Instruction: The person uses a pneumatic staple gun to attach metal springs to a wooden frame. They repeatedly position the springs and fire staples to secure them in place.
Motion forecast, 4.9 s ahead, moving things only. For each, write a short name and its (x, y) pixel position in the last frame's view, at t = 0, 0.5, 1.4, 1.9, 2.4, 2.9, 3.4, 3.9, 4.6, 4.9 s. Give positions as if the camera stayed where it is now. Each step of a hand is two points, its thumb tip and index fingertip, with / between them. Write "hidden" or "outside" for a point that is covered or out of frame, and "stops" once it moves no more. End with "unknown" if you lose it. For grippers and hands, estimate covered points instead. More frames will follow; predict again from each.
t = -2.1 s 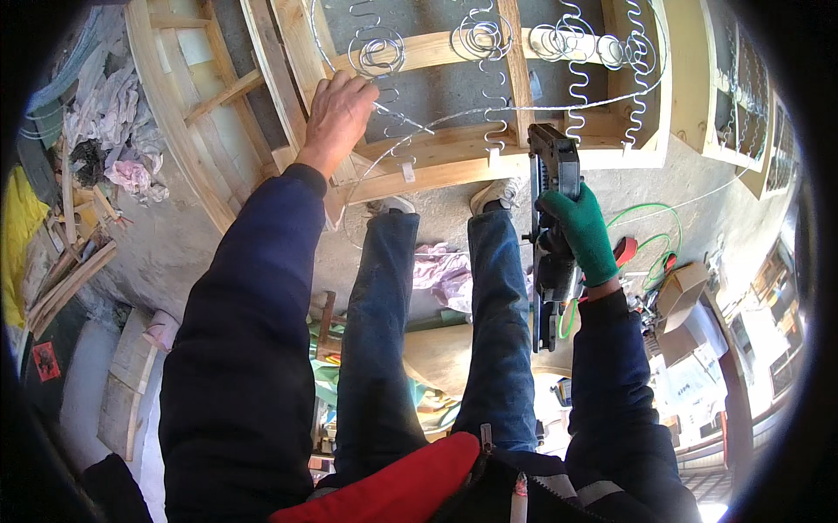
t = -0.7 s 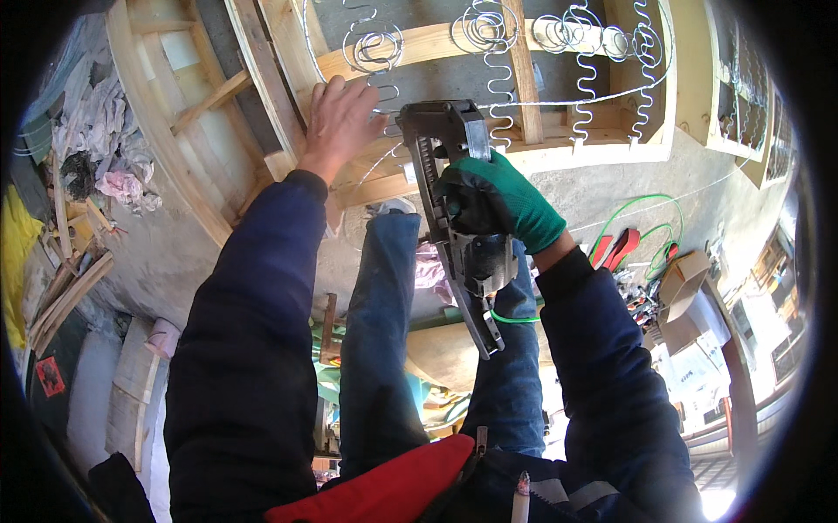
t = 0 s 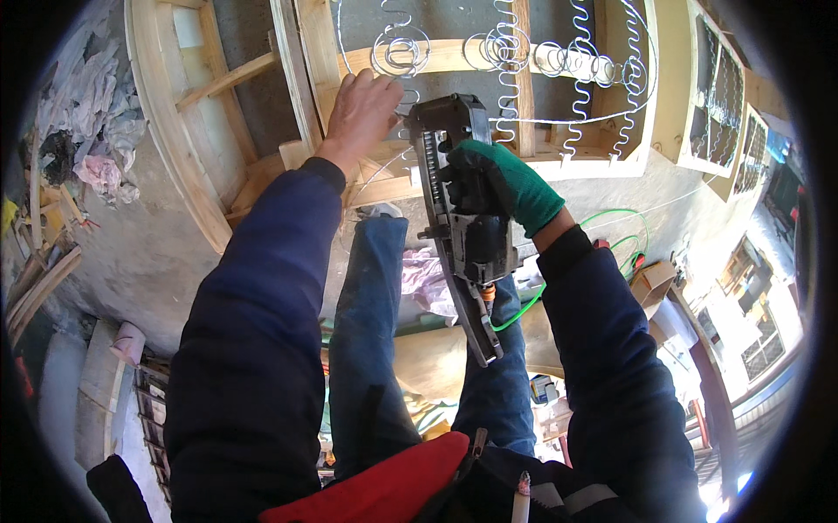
black pneumatic staple gun: (465, 216) (498, 224) (479, 219) (453, 218) (453, 219) (497, 215) (537, 221) (547, 216) (512, 220) (522, 222)
long silver border wire: (524, 120) (535, 122) (529, 121) (516, 121) (519, 121) (534, 121) stops
left hand: (394, 117)/(394, 98) (387, 117)/(391, 96) (384, 108)/(373, 109) (387, 108)/(379, 111) (383, 109)/(383, 111) (386, 111)/(385, 107) (389, 111)/(389, 102) (375, 109)/(367, 120) (387, 106)/(388, 117) (419, 153)/(408, 128)
right hand: (462, 144)/(447, 155) (493, 187)/(482, 187) (476, 180)/(464, 187) (446, 153)/(433, 165) (429, 161)/(429, 170) (489, 186)/(484, 183) (534, 192)/(527, 187) (551, 181)/(541, 181) (506, 192)/(496, 186) (519, 188)/(507, 190)

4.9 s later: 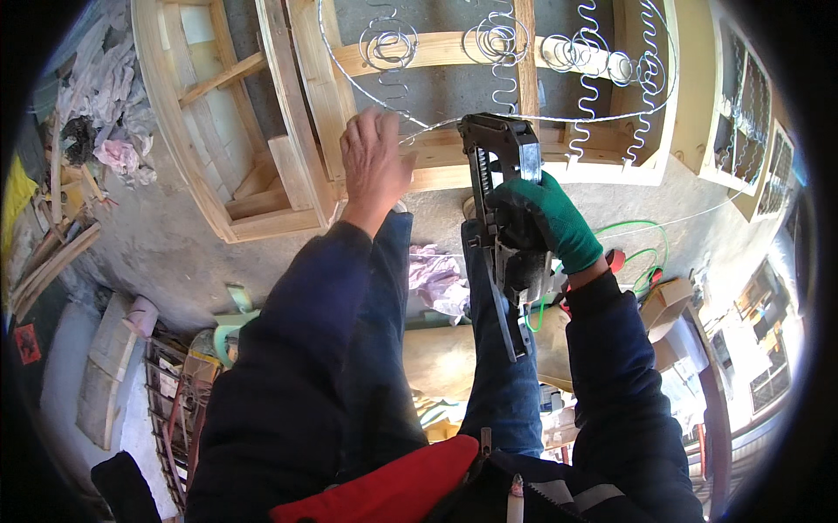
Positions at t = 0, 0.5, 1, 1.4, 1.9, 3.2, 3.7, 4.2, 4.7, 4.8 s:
black pneumatic staple gun: (508, 225) (471, 232) (449, 211) (445, 207) (462, 207) (463, 223) (470, 232) (481, 224) (494, 235) (494, 242)
left hand: (409, 148)/(396, 123) (388, 122)/(392, 98) (389, 119)/(403, 105) (389, 116)/(406, 107) (388, 118)/(409, 102) (378, 107)/(375, 103) (392, 113)/(390, 107) (390, 109)/(382, 103) (387, 116)/(376, 104) (382, 120)/(371, 106)
right hand: (505, 188)/(495, 190) (453, 181)/(444, 177) (449, 186)/(445, 182) (439, 187)/(438, 179) (457, 161)/(456, 160) (460, 178)/(456, 180) (468, 191)/(459, 190) (471, 180)/(469, 178) (479, 189)/(471, 185) (477, 202)/(469, 197)

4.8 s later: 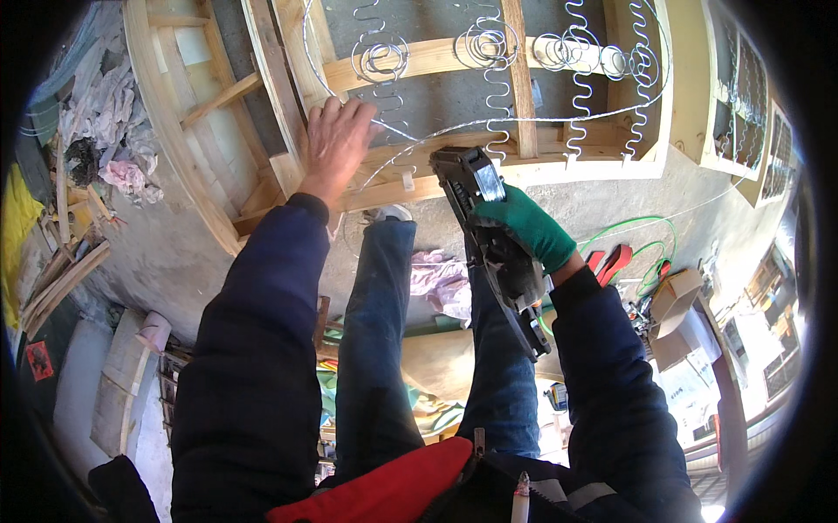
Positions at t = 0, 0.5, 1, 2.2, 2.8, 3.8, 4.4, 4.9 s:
black pneumatic staple gun: (495, 246) (477, 245) (441, 227) (433, 218) (429, 218) (429, 216) (440, 216) (512, 249)
long silver border wire: (526, 120) (522, 120) (518, 120) (506, 121) (503, 120) (504, 118) (510, 120) (523, 121)
left hand: (379, 131)/(368, 118) (384, 117)/(368, 109) (381, 122)/(377, 106) (373, 115)/(374, 105) (374, 119)/(378, 112) (376, 119)/(383, 109) (370, 121)/(377, 106) (388, 161)/(382, 154)
right hand: (476, 208)/(469, 203) (473, 222)/(469, 217) (438, 179)/(426, 193) (418, 172)/(419, 170) (422, 157)/(418, 165) (411, 133)/(405, 147) (419, 149)/(412, 157) (503, 204)/(494, 205)

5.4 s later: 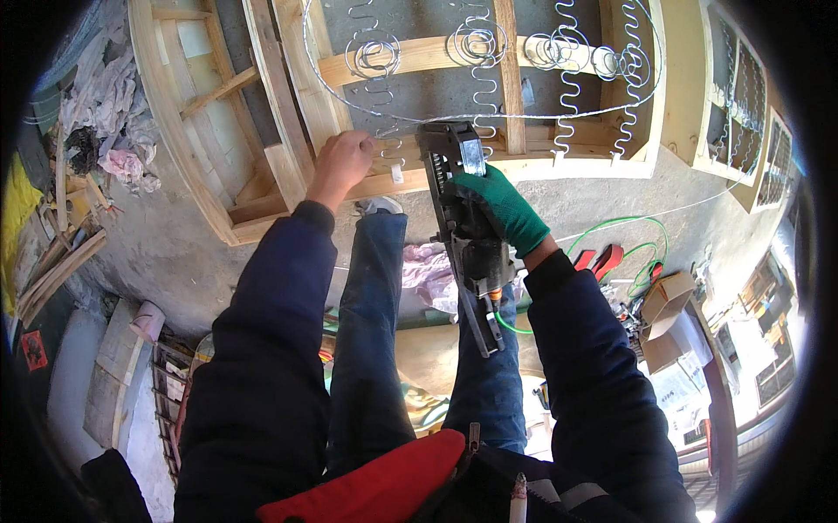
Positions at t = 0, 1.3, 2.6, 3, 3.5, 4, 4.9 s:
black pneumatic staple gun: (469, 229) (444, 228) (461, 212) (472, 209) (465, 241) (394, 219) (364, 199)
left hand: (368, 136)/(367, 141) (367, 121)/(364, 123) (374, 124)/(370, 127) (337, 147)/(333, 153) (274, 128)/(265, 132) (274, 103)/(268, 100) (277, 85)/(275, 85)
right hand: (455, 176)/(449, 177) (437, 174)/(429, 187) (441, 124)/(433, 137) (453, 130)/(441, 143) (449, 175)/(440, 194) (389, 141)/(378, 154) (363, 90)/(355, 101)

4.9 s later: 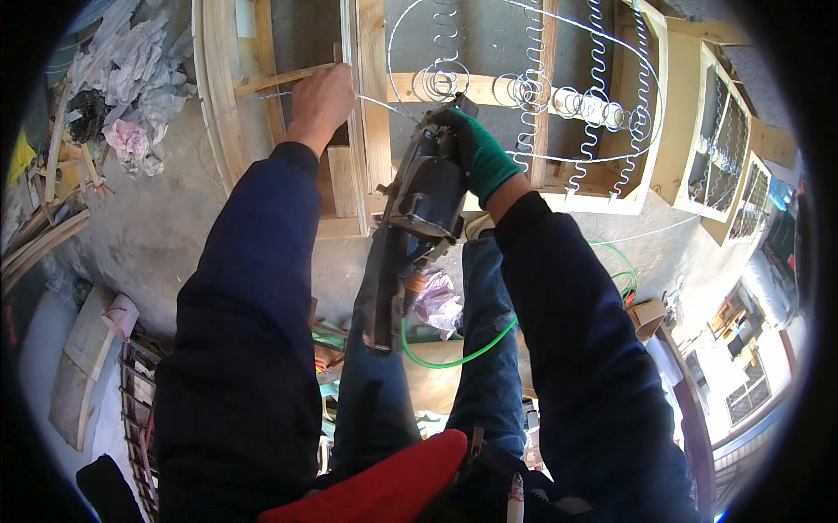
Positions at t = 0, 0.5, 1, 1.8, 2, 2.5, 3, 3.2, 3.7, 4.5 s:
black pneumatic staple gun: (419, 212) (413, 216) (482, 223) (597, 117) (598, 110) (610, 152) stops
lit cigarette: (516, 499) (516, 499) (516, 499) (516, 499) (516, 499) (516, 499) (516, 499) outside outside (632, 381)
left hand: (346, 87)/(342, 86) (347, 87)/(341, 87) (338, 98)/(329, 93) (387, 296)/(385, 295) (450, 310)/(451, 308) (672, 503)/(673, 494) unknown
right hand: (440, 114)/(430, 121) (444, 125)/(436, 135) (473, 147)/(460, 154) (574, 118)/(598, 108) (571, 119)/(596, 105) (599, 253)/(610, 238) (525, 432)/(521, 426) (485, 438)/(479, 430) (487, 453)/(480, 445) (527, 454)/(523, 447)

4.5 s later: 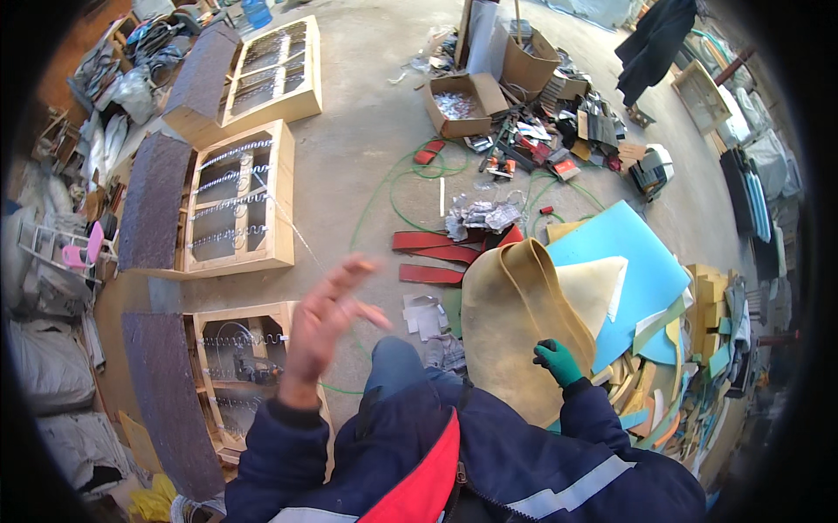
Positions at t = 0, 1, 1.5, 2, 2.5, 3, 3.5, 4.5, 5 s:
lit cigarette: (372, 265) (273, 210) hidden hidden hidden (447, 58) (430, 59) (423, 55) (450, 60)
left hand: (351, 305)/(356, 262) (281, 185)/(281, 183) (303, 117)/(304, 117) (336, 41)/(332, 40) outside outside outside outside outside
right hand: (537, 348)/(536, 347) (499, 235)/(498, 243) (520, 173)/(522, 175) (523, 148)/(527, 150) (470, 147)/(476, 143) (457, 138)/(462, 137) (476, 120)/(479, 122) (473, 109)/(474, 113) (473, 107)/(475, 107)

